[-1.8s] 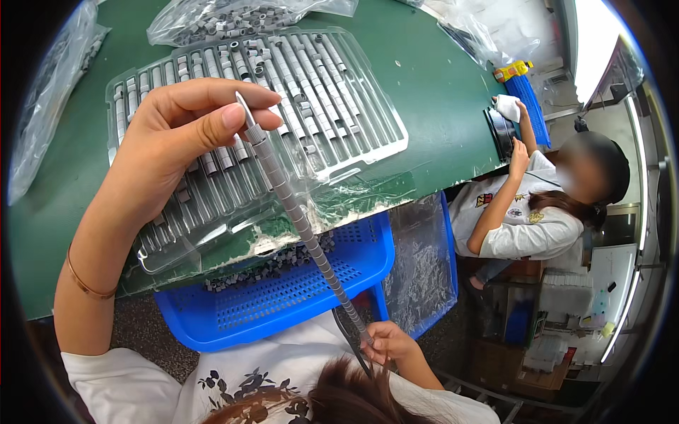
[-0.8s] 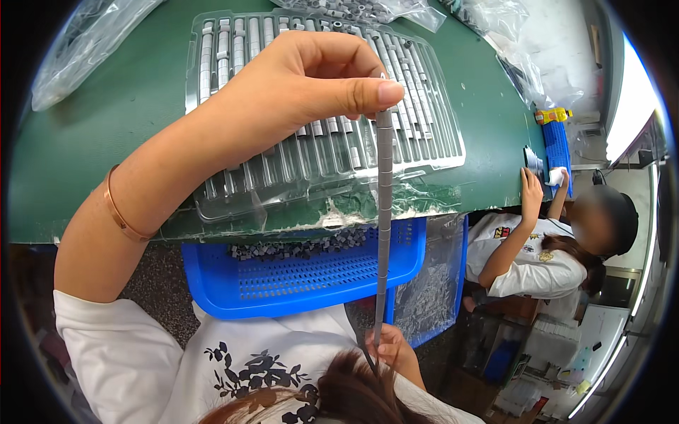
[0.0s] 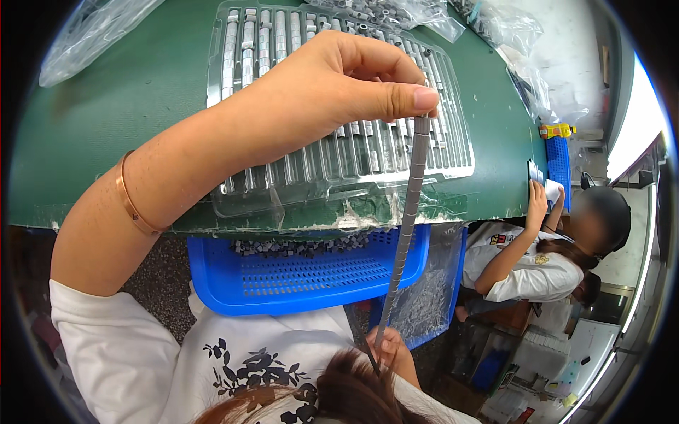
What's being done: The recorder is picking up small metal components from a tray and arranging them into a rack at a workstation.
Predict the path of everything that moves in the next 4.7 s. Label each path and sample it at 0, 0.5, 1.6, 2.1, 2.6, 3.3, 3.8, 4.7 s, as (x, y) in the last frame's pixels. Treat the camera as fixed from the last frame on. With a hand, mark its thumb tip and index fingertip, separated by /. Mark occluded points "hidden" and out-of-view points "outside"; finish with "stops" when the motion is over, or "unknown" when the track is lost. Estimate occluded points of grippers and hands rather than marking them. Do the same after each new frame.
left hand: (443, 104)/(425, 115) (438, 95)/(416, 105) (431, 93)/(416, 96) (418, 87)/(405, 97) (423, 75)/(415, 86) (414, 69)/(404, 88) (415, 73)/(415, 86) (414, 74)/(413, 84)

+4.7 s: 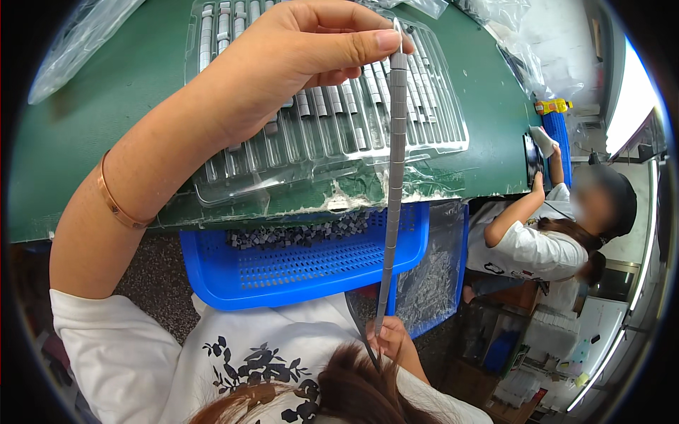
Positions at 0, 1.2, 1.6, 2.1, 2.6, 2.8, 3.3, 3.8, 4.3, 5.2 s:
metal rod stacked with grey rings: (396, 185) (386, 184) (386, 180) (383, 180) (382, 179) (378, 175) (387, 177) stops
left hand: (391, 39)/(394, 52) (386, 39)/(380, 57) (387, 39)/(386, 50) (384, 41)/(381, 55) (382, 35)/(377, 51) (373, 28)/(368, 53) (373, 30)/(376, 45) (375, 30)/(368, 49) (389, 27)/(392, 37) (380, 16)/(380, 33)

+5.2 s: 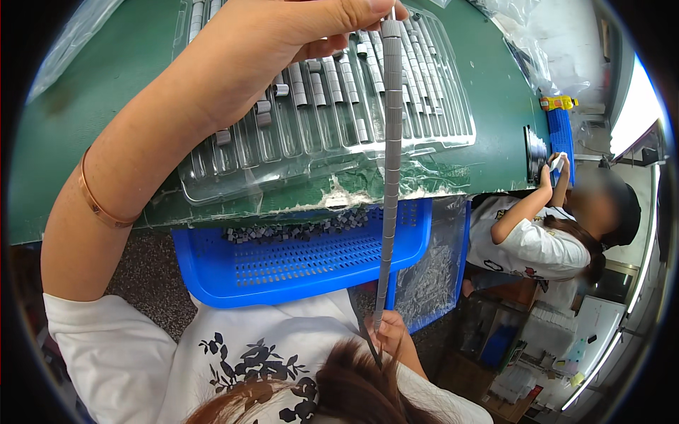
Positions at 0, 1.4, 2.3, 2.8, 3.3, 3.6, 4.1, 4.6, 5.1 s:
metal rod stacked with grey rings: (393, 164) (381, 180) (376, 173) (372, 169) (365, 163) (362, 159) (354, 154) stops
left hand: outside/(390, 15) outside/(387, 12) outside outside outside outside outside outside outside
right hand: (384, 324)/(369, 330) (379, 335)/(367, 335) (380, 333)/(366, 333) (374, 332)/(372, 323) (371, 329)/(364, 324) (368, 329)/(365, 322) (367, 325)/(355, 323) stops

